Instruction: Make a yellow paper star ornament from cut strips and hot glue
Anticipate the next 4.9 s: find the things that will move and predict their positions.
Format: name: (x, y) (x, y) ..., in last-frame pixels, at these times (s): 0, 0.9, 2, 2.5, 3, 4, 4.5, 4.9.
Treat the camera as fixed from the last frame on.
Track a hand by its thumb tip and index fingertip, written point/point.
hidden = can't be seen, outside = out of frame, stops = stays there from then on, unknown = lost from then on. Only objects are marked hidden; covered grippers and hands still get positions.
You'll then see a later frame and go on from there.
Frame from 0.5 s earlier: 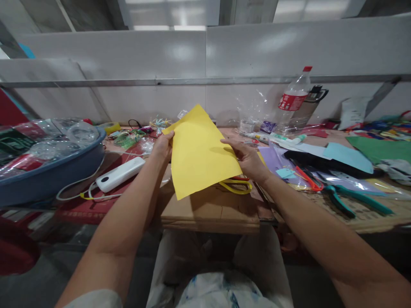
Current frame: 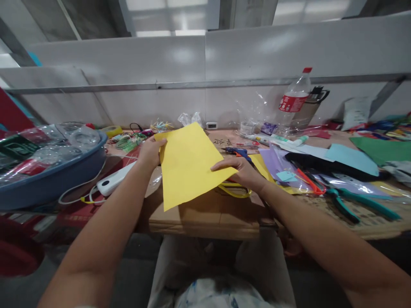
yellow paper sheet: (189, 165) (193, 161) (196, 137) (202, 141) stops
left hand: (170, 140)/(168, 135) (175, 179)/(174, 172) (188, 133)/(185, 136) (188, 138)/(187, 140) (191, 141)/(187, 143) (193, 145)/(186, 146) stops
right hand: (216, 177)/(212, 171) (209, 170)/(209, 174) (212, 134)/(214, 135) (216, 140)/(219, 139) (217, 143)/(221, 142) (217, 144)/(224, 144) (217, 142)/(223, 143) (215, 141)/(221, 142)

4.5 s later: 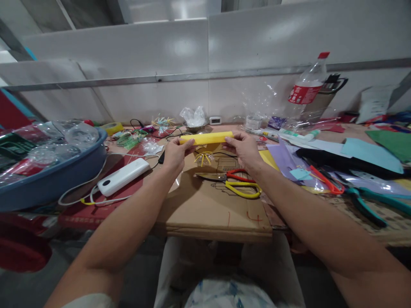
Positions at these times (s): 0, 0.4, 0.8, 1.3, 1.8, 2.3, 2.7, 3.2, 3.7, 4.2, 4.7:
left hand: (195, 139)/(187, 141) (195, 139)/(187, 142) (200, 138)/(196, 138) (198, 138)/(195, 140) (198, 141)/(194, 140) (199, 141)/(194, 140) (200, 141)/(193, 142) (200, 141)/(195, 144) (199, 141)/(198, 143) (200, 141)/(196, 142) (199, 143)/(194, 142)

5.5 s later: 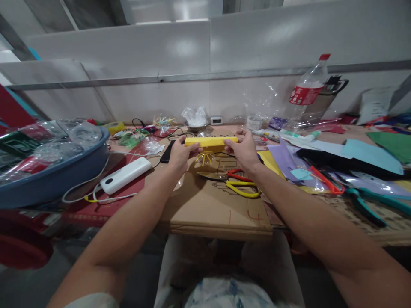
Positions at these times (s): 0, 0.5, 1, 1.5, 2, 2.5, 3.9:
yellow paper sheet: (211, 141) (210, 142) (202, 145) (197, 143) (202, 142) (208, 137) (209, 142)
left hand: (201, 143)/(190, 136) (208, 144)/(207, 142) (213, 146)/(210, 144) (207, 143)/(203, 142) (205, 142)/(204, 142) (188, 132)/(188, 136) (210, 141)/(203, 143)
right hand: (225, 140)/(237, 133) (223, 138)/(236, 131) (215, 143)/(226, 133) (220, 132)/(225, 137) (214, 144)/(216, 143) (219, 138)/(225, 137) (210, 144)/(217, 143)

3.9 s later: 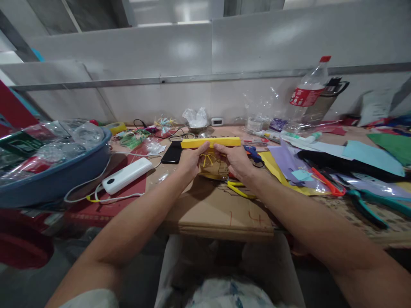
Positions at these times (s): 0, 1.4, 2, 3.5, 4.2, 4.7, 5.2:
yellow paper sheet: (211, 143) (221, 141) (216, 140) (163, 100) (180, 133) (174, 134) (179, 138)
scissors with red and yellow handles: (231, 182) (231, 182) (231, 182) (231, 182) (236, 174) (223, 159) (221, 167)
left hand: (211, 142)/(204, 144) (211, 143)/(207, 144) (185, 129)/(193, 137) (139, 108)/(147, 110) (187, 115)/(186, 119) (184, 117)/(184, 124) unknown
right hand: (212, 145)/(218, 144) (215, 141)/(219, 144) (231, 133)/(236, 135) (208, 127)/(207, 127) (252, 189)/(237, 169) (217, 167)/(210, 165) (216, 168)/(207, 171)

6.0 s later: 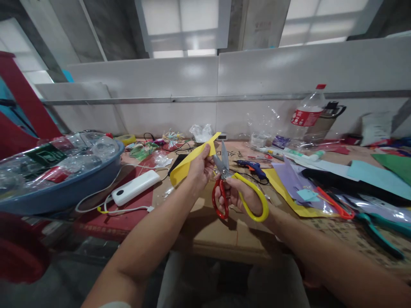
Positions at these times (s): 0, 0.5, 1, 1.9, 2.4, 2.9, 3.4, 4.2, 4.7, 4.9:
yellow paper sheet: (191, 160) (193, 161) (194, 161) (200, 164) (201, 163) stops
yellow paper strip: hidden hidden hidden hidden hidden hidden (205, 126) (201, 142) stops
left hand: (208, 142)/(207, 150) (210, 144)/(209, 152) (211, 145)/(211, 156) (218, 138)/(213, 138) (225, 148)/(218, 145) (222, 146)/(216, 137) (205, 120)/(201, 125) (202, 138)/(198, 139) stops
right hand: (226, 179)/(217, 187) (226, 178)/(217, 184) (225, 178)/(219, 188) (228, 178)/(221, 188) (229, 179)/(222, 194) (231, 180)/(220, 188) (227, 171)/(218, 176) (223, 173)/(216, 179) stops

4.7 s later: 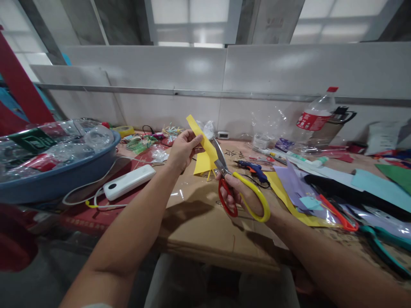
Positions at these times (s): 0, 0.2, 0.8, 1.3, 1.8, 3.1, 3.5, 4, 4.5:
yellow paper strip: (203, 139) (203, 139) (202, 138) (203, 140) (204, 140) (206, 142) (209, 143) stops
left hand: (205, 135)/(200, 135) (205, 136)/(201, 136) (203, 136)/(201, 135) (205, 137)/(202, 135) (206, 137)/(203, 135) (208, 140)/(206, 137) (211, 142)/(208, 138) (211, 142)/(208, 138) (213, 145)/(211, 140)

